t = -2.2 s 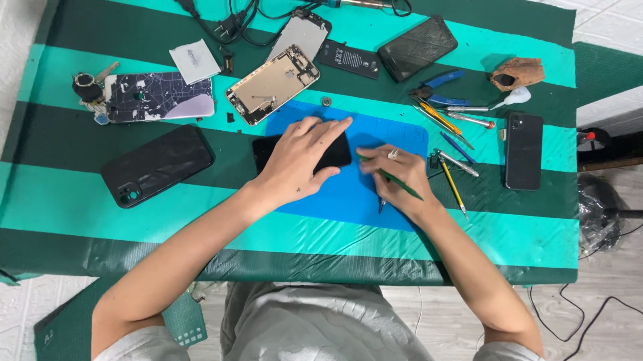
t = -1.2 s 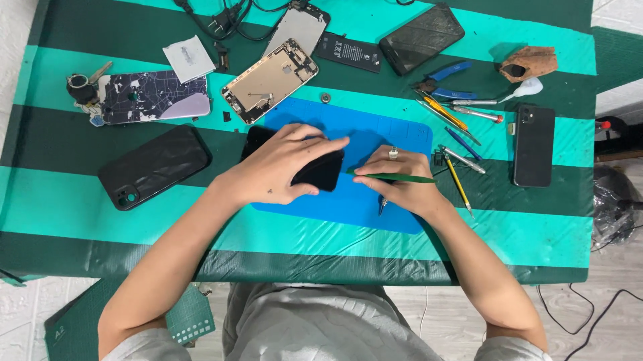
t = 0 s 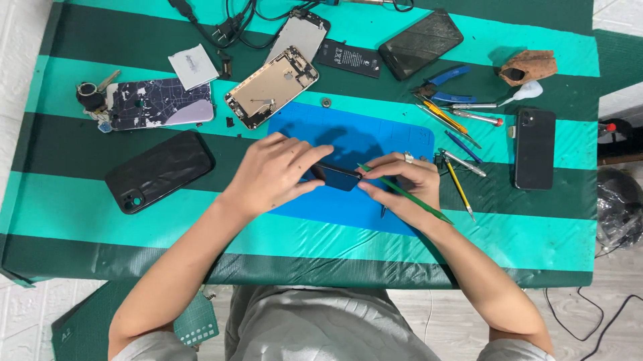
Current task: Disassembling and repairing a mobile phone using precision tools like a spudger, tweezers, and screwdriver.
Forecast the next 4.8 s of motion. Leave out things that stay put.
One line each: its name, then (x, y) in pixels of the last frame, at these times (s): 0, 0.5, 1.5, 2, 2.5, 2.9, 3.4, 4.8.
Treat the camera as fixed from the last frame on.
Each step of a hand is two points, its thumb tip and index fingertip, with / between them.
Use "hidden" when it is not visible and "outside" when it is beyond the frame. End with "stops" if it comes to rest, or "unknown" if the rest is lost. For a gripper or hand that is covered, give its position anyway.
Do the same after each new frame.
black smartphone body: (313, 170) (320, 174) (317, 179) (331, 156) (332, 172) (328, 170) (341, 163) (340, 163)
green plastic spudger: (404, 193) (408, 187) (385, 219) (449, 169) (445, 170) (412, 181) (388, 201) (378, 211)
left hand: (323, 182)/(330, 149) (336, 180)/(337, 164) (327, 187)/(338, 153) (310, 179)/(354, 159) (295, 176)/(341, 188) (297, 210)/(315, 150) (302, 189)/(317, 139) (302, 192)/(315, 141)
right hand: (359, 184)/(365, 177) (370, 173)/(370, 167) (361, 193)/(362, 196) (421, 134)/(426, 133) (417, 137)/(423, 133) (379, 158)/(381, 155) (346, 193)/(352, 197) (343, 194)/(345, 205)

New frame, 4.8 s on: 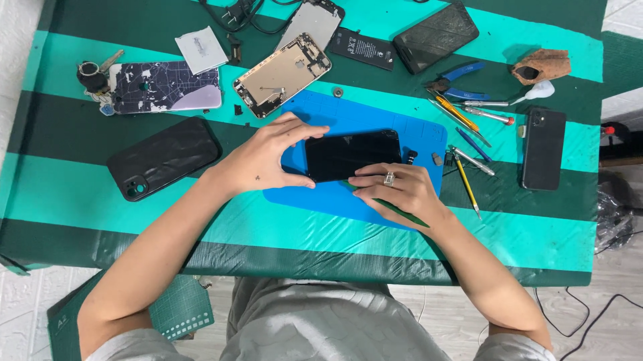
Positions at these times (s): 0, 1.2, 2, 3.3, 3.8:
green plastic spudger: (392, 206) (371, 205) (352, 210) (344, 223) (388, 185)
left hand: (313, 184)/(328, 131) (314, 185)/(326, 139) (308, 185)/(320, 141) (311, 177)/(320, 145) (332, 187)/(344, 133)
right hand: (357, 187)/(358, 198) (342, 187)/(341, 196) (326, 190)/(325, 199) (322, 201)/(322, 206) (365, 157)/(364, 167)

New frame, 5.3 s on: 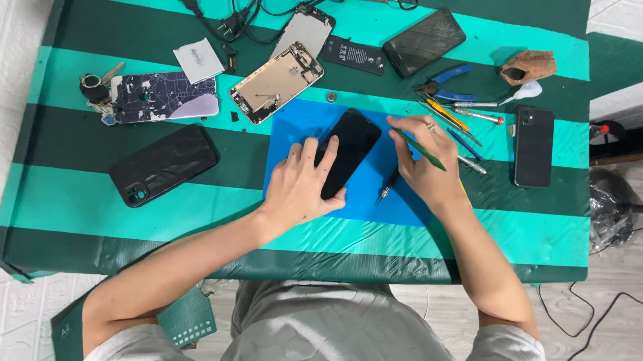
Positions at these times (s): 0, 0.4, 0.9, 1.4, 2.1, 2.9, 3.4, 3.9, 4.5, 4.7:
black smartphone body: (345, 153) (343, 158) (353, 135) stops
green plastic spudger: (418, 146) (425, 146) (446, 132) (422, 181) (409, 189) (385, 220) (389, 217) (373, 216) (380, 217) (375, 217)
left hand: (339, 191)/(334, 138) (346, 194)/(350, 153) (365, 170)/(360, 124) (331, 181)/(343, 131) (326, 180)/(336, 138) (327, 181)/(338, 141) (323, 181)/(341, 138) (324, 174)/(333, 158) (334, 176)/(337, 160) (334, 176)/(342, 153)
right hand: (394, 131)/(387, 124) (401, 127)/(396, 122) (418, 117)/(416, 114) (387, 182)/(386, 186) (380, 186)/(376, 193) (372, 202)/(368, 202) (362, 198)/(362, 202) (355, 194)/(356, 200) (364, 193)/(364, 200) (363, 194)/(361, 198)

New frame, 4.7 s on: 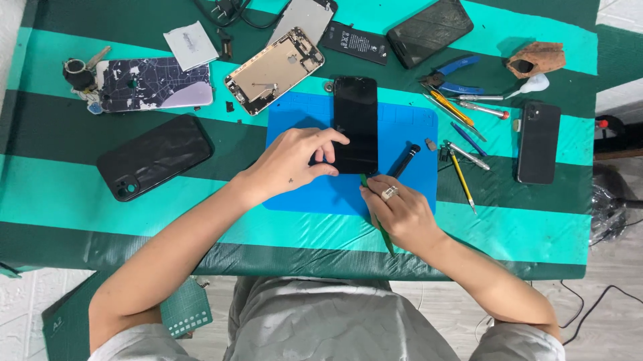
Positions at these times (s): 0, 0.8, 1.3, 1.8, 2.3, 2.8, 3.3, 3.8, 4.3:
green plastic spudger: (378, 215) (391, 201) (377, 207) (366, 211) (362, 218) (362, 220) (362, 219) (361, 220) (364, 225)
left hand: (336, 171)/(345, 147) (333, 168)/(342, 153) (332, 167)/(340, 152) (334, 168)/(340, 154) (338, 155)/(346, 146) (367, 156)/(379, 165) (370, 158)/(369, 164) (344, 164)/(374, 171) (346, 165)/(372, 166)
right hand: (367, 191)/(364, 194) (364, 181)/(364, 189) (355, 184)/(353, 188) (352, 188)/(350, 191) (351, 192)/(353, 195) stops

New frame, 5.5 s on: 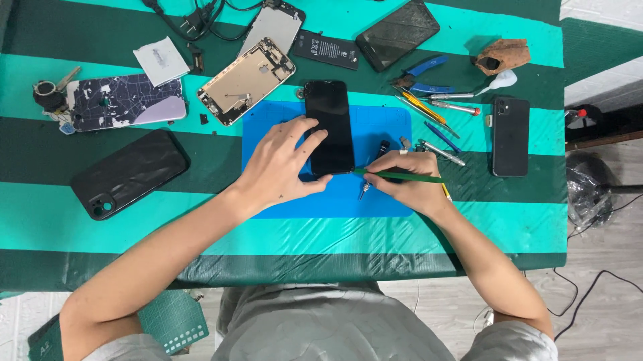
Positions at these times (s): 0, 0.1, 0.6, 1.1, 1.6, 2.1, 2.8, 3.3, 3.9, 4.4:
black smartphone body: (330, 127) (330, 126) (330, 126) (331, 126) (331, 127) (333, 129) (303, 69) (258, 88) (301, 101) (329, 121)
black phone screen panel: hidden hidden hidden hidden hidden hidden (335, 133) (333, 129) (457, 63) (451, 89)
green plastic spudger: (399, 175) (400, 175) (396, 178) (393, 177) (394, 179) (394, 186) (397, 182) (369, 194) (455, 142) (440, 148)
left hand: (328, 174)/(326, 135) (330, 173)/(326, 133) (338, 172)/(332, 141) (341, 171)/(331, 145) (331, 176)/(347, 171) (334, 193)/(343, 188) (273, 43)/(273, 31) (202, 95)/(214, 77) (246, 115)/(258, 101) (272, 133)/(281, 113)
right hand: (367, 171)/(365, 169) (367, 171)/(365, 170) (364, 171)/(362, 170) (360, 171)/(356, 171) (356, 173)/(355, 174) (357, 175)/(357, 174) (360, 177)/(361, 166) (347, 169)/(342, 175) (451, 109)/(437, 114) (427, 127)/(408, 115)

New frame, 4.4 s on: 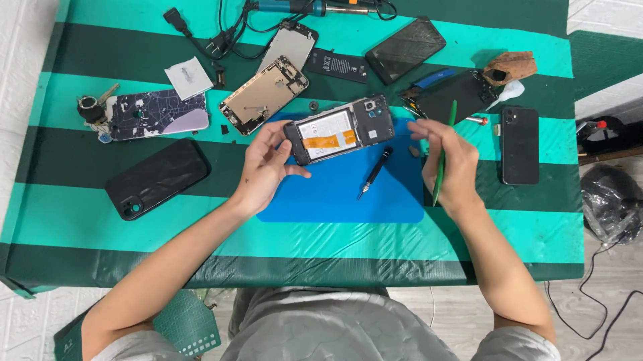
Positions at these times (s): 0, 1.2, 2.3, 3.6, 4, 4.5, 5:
black smartphone body: (339, 129) (343, 169) (319, 151) (332, 161) stops
green plastic spudger: (444, 153) (414, 179) (458, 142) (408, 173) (423, 155) (401, 158) (401, 165)
black precision screwdriver: (375, 172) (375, 172) (411, 126) (402, 130) stops
left hand: (286, 141)/(294, 123) (320, 181)/(325, 140) (308, 177)/(307, 124) (317, 184)/(329, 141) (318, 184)/(331, 142) stops
right hand: (431, 133)/(413, 122) (365, 181)/(394, 176) (421, 134)/(436, 143) (396, 152)/(387, 149) (396, 156)/(402, 163) (400, 161)/(402, 147) (469, 142)/(465, 136)

